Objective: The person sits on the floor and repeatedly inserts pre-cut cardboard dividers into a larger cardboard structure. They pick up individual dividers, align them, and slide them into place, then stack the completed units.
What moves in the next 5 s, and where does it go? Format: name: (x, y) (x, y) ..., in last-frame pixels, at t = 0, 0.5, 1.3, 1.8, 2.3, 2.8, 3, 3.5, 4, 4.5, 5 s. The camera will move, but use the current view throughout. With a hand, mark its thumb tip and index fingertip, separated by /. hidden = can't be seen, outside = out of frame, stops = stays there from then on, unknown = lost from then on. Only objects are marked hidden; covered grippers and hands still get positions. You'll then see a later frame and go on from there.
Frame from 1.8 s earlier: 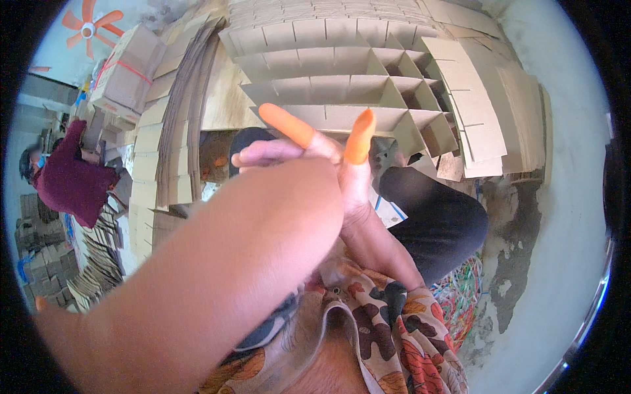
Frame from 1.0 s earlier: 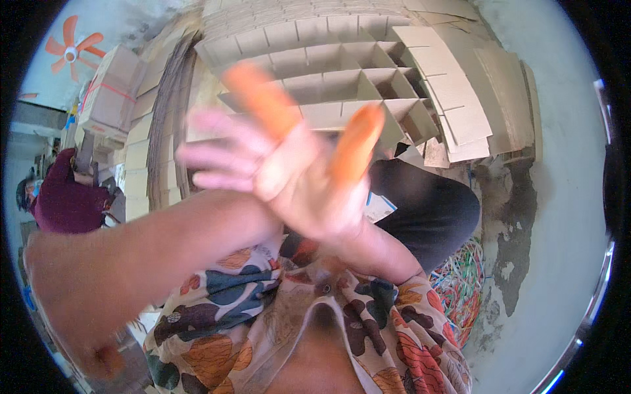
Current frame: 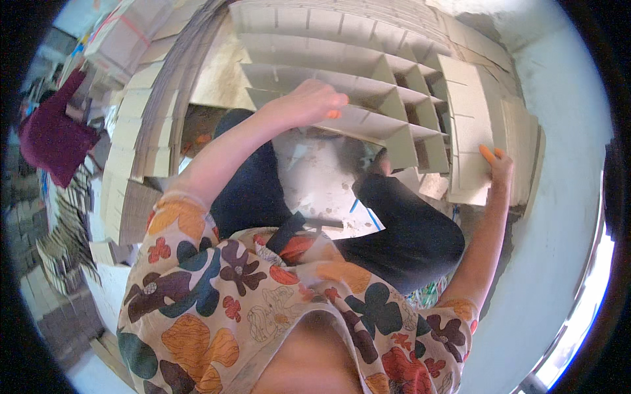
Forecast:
cardboard partition grid: (350, 98) (346, 93) (344, 86) (344, 81) (344, 81) (347, 82) (351, 80) (356, 86) (366, 90) (354, 88) (315, 78)
short slotted cardboard divider: (470, 123) (491, 126) (388, 79) (380, 73) (362, 77) (356, 76) (357, 72) (362, 93) stops
short slotted cardboard divider: hidden (471, 121) (471, 121) (471, 121) (471, 121) (471, 121) (471, 121) (471, 121) (479, 137) (503, 125) (342, 61)
left hand: (339, 116)/(332, 105) (348, 121)/(342, 102) (349, 121)/(347, 112) (353, 117)/(351, 112) (354, 114)/(353, 109) (353, 113)/(352, 110) (352, 112)/(352, 108) (351, 119)/(351, 104) (331, 113)/(330, 92) (312, 106)/(310, 87) (296, 102)/(297, 95)
right hand: (481, 147)/(491, 151) (515, 149)/(513, 150) (419, 94)/(422, 87) (403, 88)/(408, 83) (382, 94)/(387, 90) (384, 116)/(384, 114) (382, 115)/(381, 109) (418, 108)/(419, 99) (488, 155)/(489, 160) (520, 152)/(523, 150) (376, 72)/(384, 52)

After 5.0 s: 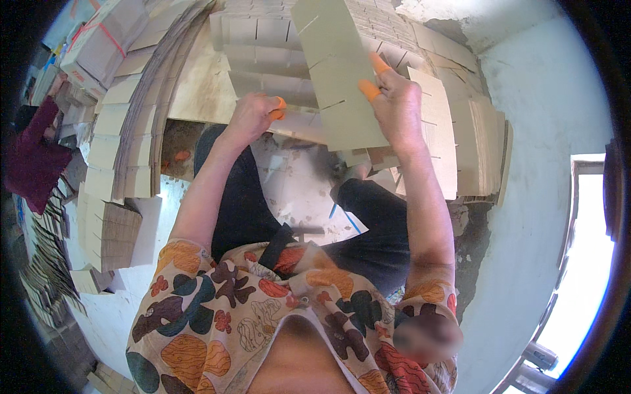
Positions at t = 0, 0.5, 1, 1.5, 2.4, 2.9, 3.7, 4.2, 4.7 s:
cardboard partition grid: (301, 91) (298, 90) (316, 89) (325, 100) (331, 99) (298, 87) (325, 85) (325, 87) (335, 96)
short slotted cardboard divider: (337, 77) (325, 79) (312, 83) (307, 96) stops
short slotted cardboard divider: (436, 128) (436, 128) (436, 128) (436, 128) (446, 120) (358, 71) (275, 80) (272, 94) (275, 107)
left hand: (281, 114)/(281, 107) (282, 112)/(282, 106) (284, 110)/(287, 105) (286, 115)/(294, 92) (289, 118)/(292, 96) (256, 109)/(253, 96) (261, 106)/(259, 97) (260, 103)/(258, 97) (271, 122)/(285, 76)
right hand: (363, 86)/(371, 67) (347, 87)/(350, 63) (330, 90)/(329, 83) (410, 98)/(415, 87) (468, 135)/(462, 139) (384, 94)/(402, 56) (289, 86)/(288, 79) (275, 95)/(276, 92) (398, 81)/(423, 71)

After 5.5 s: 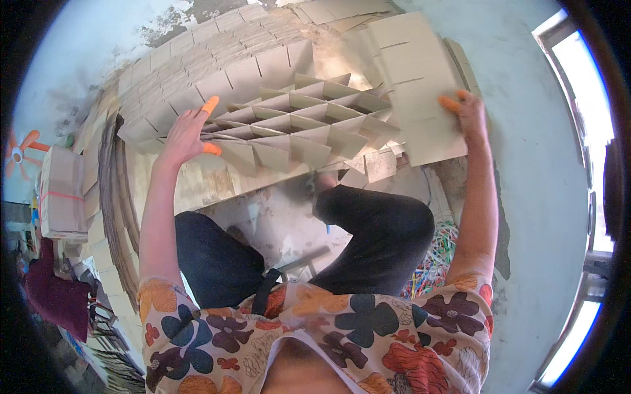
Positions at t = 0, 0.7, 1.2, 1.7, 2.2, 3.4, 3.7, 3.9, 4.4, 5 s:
cardboard partition grid: (291, 120) (251, 137) hidden hidden hidden hidden hidden hidden hidden hidden
short slotted cardboard divider: (419, 89) (407, 90) (428, 46) (319, 48) (294, 36) (285, 58) (283, 59) (287, 58) (291, 51) (280, 43)
long slotted cardboard strip: (217, 91) (217, 91) (217, 91) (217, 91) (219, 100) (221, 133) (225, 139) (229, 142) (258, 135) (265, 139)
left hand: (211, 148)/(213, 102) (189, 183)/(188, 167) (85, 238)/(76, 233) (172, 139)/(160, 136) (273, 65)/(266, 49) (283, 98)/(288, 94) (289, 102)/(294, 96) (293, 106)/(298, 100) (290, 82)/(276, 66) (267, 64)/(264, 60)
right hand: (443, 100)/(448, 100) (436, 82)/(442, 77) (456, 60)/(453, 58) (395, 59)/(401, 41) (353, 59)/(363, 34) (337, 72)/(339, 50) (332, 91)/(330, 52) (336, 94)/(339, 52) (334, 102)/(335, 63) (333, 99)/(330, 57)

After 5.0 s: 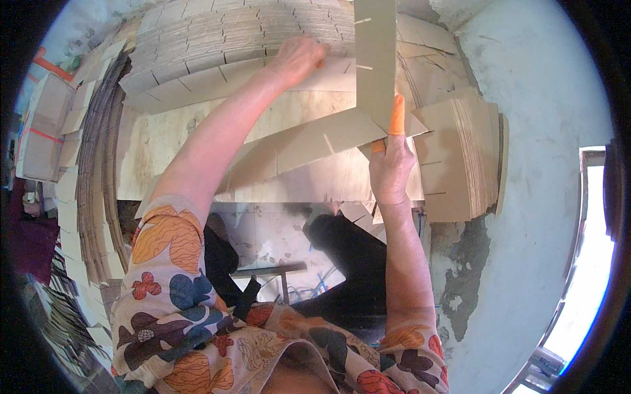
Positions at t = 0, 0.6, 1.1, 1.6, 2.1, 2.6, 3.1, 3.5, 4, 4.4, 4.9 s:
short slotted cardboard divider: (376, 71) (380, 76) (378, 75) (377, 81) (370, 86) (372, 86) (368, 87) (371, 91) (374, 135) (373, 150) (374, 156)
long slotted cardboard strip: (286, 150) (289, 153) (286, 155) (287, 157) (284, 163) (290, 166) (284, 167) (280, 176) (279, 200) (295, 192) (295, 192)
long slotted cardboard strip: (242, 77) (244, 74) (241, 88) (247, 96) (249, 108) (275, 119) (273, 121) (269, 123) (269, 151) (283, 142) (276, 144)
long slotted cardboard strip: hidden hidden (241, 66) (241, 66) (241, 66) (239, 69) (231, 75) (231, 80) (243, 94) (248, 112) (255, 117)
left hand: (317, 61)/(315, 56) (313, 61)/(320, 56) (322, 66)/(326, 65) (335, 80)/(338, 79) (341, 94)/(342, 90) (312, 58)/(315, 39) (317, 51)/(317, 45) (318, 45)/(320, 46) (330, 75)/(327, 72) (312, 100)/(306, 84) (247, 166)/(239, 143)
right hand: (379, 139)/(403, 98) (385, 141)/(408, 98) (385, 144)/(404, 101) (381, 148)/(397, 105) (372, 149)/(389, 110) (377, 158)/(390, 116) (377, 160)/(388, 118) (375, 161)/(386, 129) (389, 189)/(394, 146) (402, 178)/(398, 150) (449, 184)/(467, 171)

